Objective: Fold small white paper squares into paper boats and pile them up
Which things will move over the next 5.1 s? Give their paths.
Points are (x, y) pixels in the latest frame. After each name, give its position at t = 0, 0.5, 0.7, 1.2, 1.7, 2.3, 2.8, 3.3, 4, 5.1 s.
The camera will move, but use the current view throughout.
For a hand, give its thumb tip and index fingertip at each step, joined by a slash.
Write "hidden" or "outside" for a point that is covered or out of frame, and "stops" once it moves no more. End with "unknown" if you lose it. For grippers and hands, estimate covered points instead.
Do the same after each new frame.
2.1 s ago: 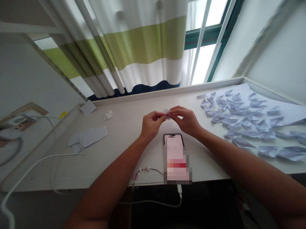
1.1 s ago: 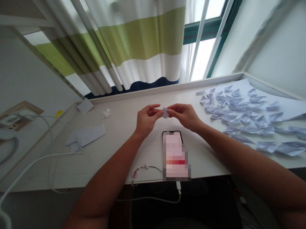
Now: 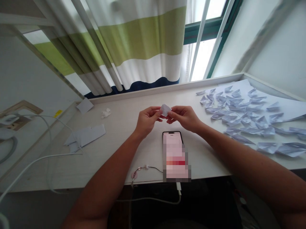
small folded white paper boat: (165, 110) (165, 111) (165, 112) (165, 115) (167, 116) (169, 115) (167, 117) (167, 117) (166, 115) (165, 115)
left hand: (166, 109)/(163, 109) (166, 111)/(163, 109) (166, 112)/(164, 111) (167, 112)/(165, 113) (168, 112)/(167, 114) (169, 112)/(168, 114) (166, 112)/(165, 115) (169, 114)/(167, 115) (167, 111)/(164, 116) (165, 112)/(162, 112)

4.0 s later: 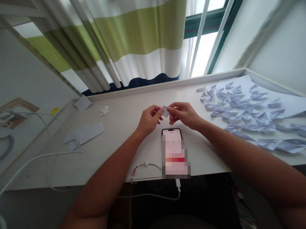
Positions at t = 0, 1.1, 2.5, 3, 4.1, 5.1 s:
left hand: (167, 108)/(163, 113) (165, 109)/(162, 109) (167, 109)/(164, 107) (168, 112)/(164, 110) (160, 110)/(160, 115) (167, 110)/(163, 108)

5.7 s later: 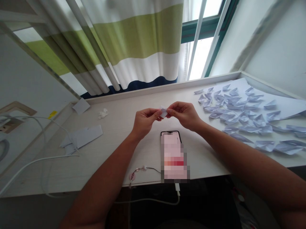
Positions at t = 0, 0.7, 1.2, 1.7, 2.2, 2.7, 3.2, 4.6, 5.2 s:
small folded white paper boat: (164, 113) (163, 115) (165, 112) (163, 108) (163, 108) (162, 110) (163, 112) (171, 154) (162, 114)
left hand: (165, 111)/(162, 112) (166, 113)/(163, 112) (168, 115)/(165, 119) (165, 111)/(163, 116) (166, 112)/(164, 116) (164, 112)/(163, 110) (165, 111)/(161, 110) (160, 112)/(160, 117) (165, 112)/(161, 112)
right hand: (166, 111)/(168, 112) (163, 114)/(165, 115) (166, 108)/(169, 114) (163, 113)/(166, 116) (162, 114)/(169, 118) (166, 109)/(166, 110) (165, 111)/(165, 112) (170, 156)/(170, 155) (165, 114)/(164, 110)

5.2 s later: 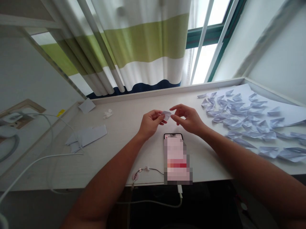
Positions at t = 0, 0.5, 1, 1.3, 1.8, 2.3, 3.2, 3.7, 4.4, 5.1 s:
small folded white paper boat: (166, 116) (169, 117) (170, 118) (169, 117) (168, 115) (168, 117) (171, 122) (167, 114) (170, 118) (168, 118)
left hand: (169, 114)/(165, 115) (167, 115)/(167, 115) (171, 119)/(168, 117) (172, 120)/(169, 115) (168, 115)/(167, 113) (168, 113)/(165, 116) (174, 120)/(170, 123) (169, 113)/(165, 115) (174, 120)/(168, 117) (171, 118)/(170, 117)
right hand: (169, 116)/(168, 113) (171, 116)/(169, 115) (170, 117)/(169, 116) (170, 113)/(170, 113) (170, 115)/(169, 113) (170, 116)/(170, 118) (168, 117)/(170, 122) (167, 116)/(169, 118) (169, 116)/(168, 118) (167, 116)/(167, 120)

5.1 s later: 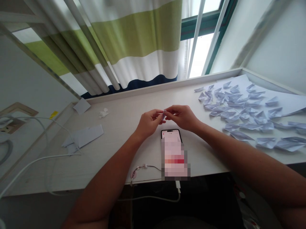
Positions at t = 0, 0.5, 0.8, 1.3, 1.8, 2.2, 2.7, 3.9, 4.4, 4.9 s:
small folded white paper boat: (164, 114) (163, 111) (163, 109) (164, 112) (166, 108) (164, 108) (163, 109) (172, 103) (195, 104) (199, 103)
left hand: (167, 114)/(166, 113) (165, 110)/(163, 109) (165, 109)/(162, 108) (167, 110)/(163, 111) (163, 108)/(160, 111) (169, 112)/(161, 113) (167, 109)/(157, 105) (174, 106)/(172, 108) (197, 103)/(195, 104) (197, 106)/(198, 106)
right hand: (162, 113)/(163, 116) (163, 111)/(161, 112) (163, 111)/(162, 114) (161, 113)/(162, 114) (167, 103)/(167, 105) (168, 103)/(168, 105) (162, 111)/(163, 113) (170, 99)/(166, 101) (197, 103)/(196, 100) (202, 104)/(207, 106)

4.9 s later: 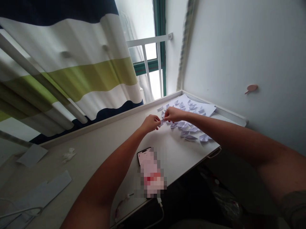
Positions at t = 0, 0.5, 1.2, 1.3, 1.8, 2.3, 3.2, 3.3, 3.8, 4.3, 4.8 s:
small folded white paper boat: (163, 121) (161, 119) (161, 111) stops
white paper square: (58, 184) (58, 184) (58, 184) (58, 184) (58, 184) (44, 197) (116, 134) (128, 131) (135, 139) (137, 140) (137, 138)
left hand: (161, 124)/(161, 124) (160, 122)/(159, 122) (159, 110)/(158, 112) (155, 110)/(154, 112) (36, 197)/(45, 187) (42, 213)/(49, 207) (112, 135)/(113, 142) (124, 131)/(125, 138) (129, 137)/(131, 136) (133, 137)/(132, 133) (133, 136)/(133, 142)
right hand: (163, 122)/(166, 123) (162, 120)/(163, 119) (164, 112)/(166, 112) (161, 110)/(164, 111) (67, 192)/(55, 191) (60, 194)/(64, 195) (113, 136)/(120, 136) (124, 132)/(130, 133) (138, 133)/(140, 135) (132, 139)/(136, 139) (133, 134)/(138, 136)

